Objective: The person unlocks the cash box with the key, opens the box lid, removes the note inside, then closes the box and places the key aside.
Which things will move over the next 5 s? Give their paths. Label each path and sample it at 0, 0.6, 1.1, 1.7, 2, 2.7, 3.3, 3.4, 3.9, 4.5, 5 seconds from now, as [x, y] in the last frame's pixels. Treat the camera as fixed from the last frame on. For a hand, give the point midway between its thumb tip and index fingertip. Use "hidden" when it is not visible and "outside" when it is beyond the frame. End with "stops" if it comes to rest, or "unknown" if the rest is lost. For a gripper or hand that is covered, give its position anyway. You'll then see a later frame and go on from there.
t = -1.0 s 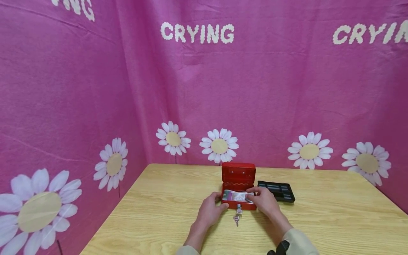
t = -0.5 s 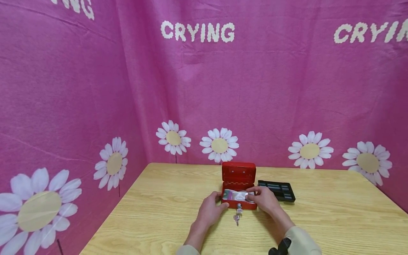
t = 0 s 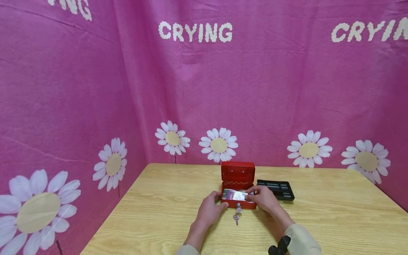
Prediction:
folded brown banknote: [240, 196] [240, 194] [242, 192] [247, 185] [250, 185] [262, 187] [267, 195] [268, 197] [269, 203] [268, 208] [269, 209]
right hand: [247, 192] [249, 192] [251, 189] [256, 184] [259, 183] [269, 184] [273, 190] [274, 192] [275, 197] [275, 201] [274, 201]

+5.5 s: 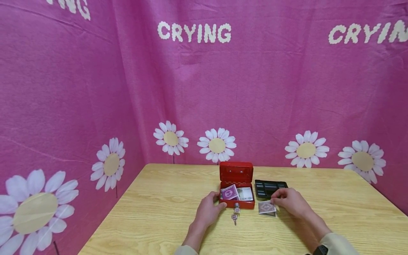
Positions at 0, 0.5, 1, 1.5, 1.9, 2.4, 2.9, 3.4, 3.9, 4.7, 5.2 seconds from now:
right hand: [271, 196] [266, 193] [258, 193] [252, 192] [247, 191] [243, 191] [242, 191] [240, 191] stops

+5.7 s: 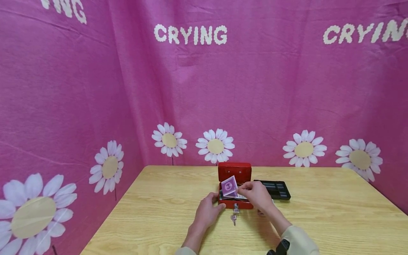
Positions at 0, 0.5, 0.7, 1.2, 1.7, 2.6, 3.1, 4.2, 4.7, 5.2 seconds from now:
folded purple banknote: [229, 186] [229, 182] [231, 182] [239, 181] [245, 182] [262, 187] [271, 189] [284, 200] [284, 204] [284, 205]
right hand: [239, 188] [239, 186] [240, 185] [248, 186] [254, 187] [270, 191] [280, 194] [292, 202] [293, 205] [292, 207]

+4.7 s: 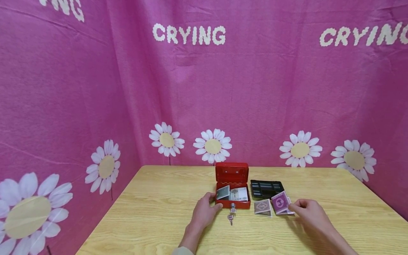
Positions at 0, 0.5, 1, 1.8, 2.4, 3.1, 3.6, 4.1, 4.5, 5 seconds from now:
right hand: [289, 205] [289, 206] [289, 208] [290, 206] [290, 197] [277, 192] [267, 191] [262, 191] [256, 190] [248, 190]

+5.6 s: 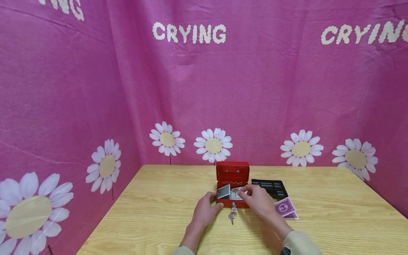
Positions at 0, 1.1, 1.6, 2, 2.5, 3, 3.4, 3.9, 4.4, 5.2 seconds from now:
folded gray-green banknote: [224, 191] [224, 191] [223, 191] [223, 191] [224, 190] [226, 187] [225, 185] [230, 185] [237, 185] [244, 191]
right hand: [240, 189] [233, 190] [231, 191] [231, 190] [231, 189] [233, 187] [233, 186] [237, 185] [243, 185] [251, 193]

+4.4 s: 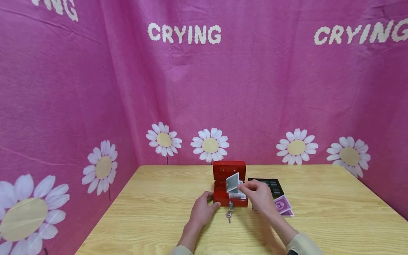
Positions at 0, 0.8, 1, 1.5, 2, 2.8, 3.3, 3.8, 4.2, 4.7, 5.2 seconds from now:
folded gray-green banknote: [233, 183] [241, 190] [243, 192] [248, 197] [251, 202] [260, 212] [260, 213] [262, 217] [264, 218] stops
right hand: [240, 184] [248, 192] [249, 193] [255, 198] [258, 204] [267, 211] [267, 213] [270, 216] [270, 216] [270, 213] [267, 207]

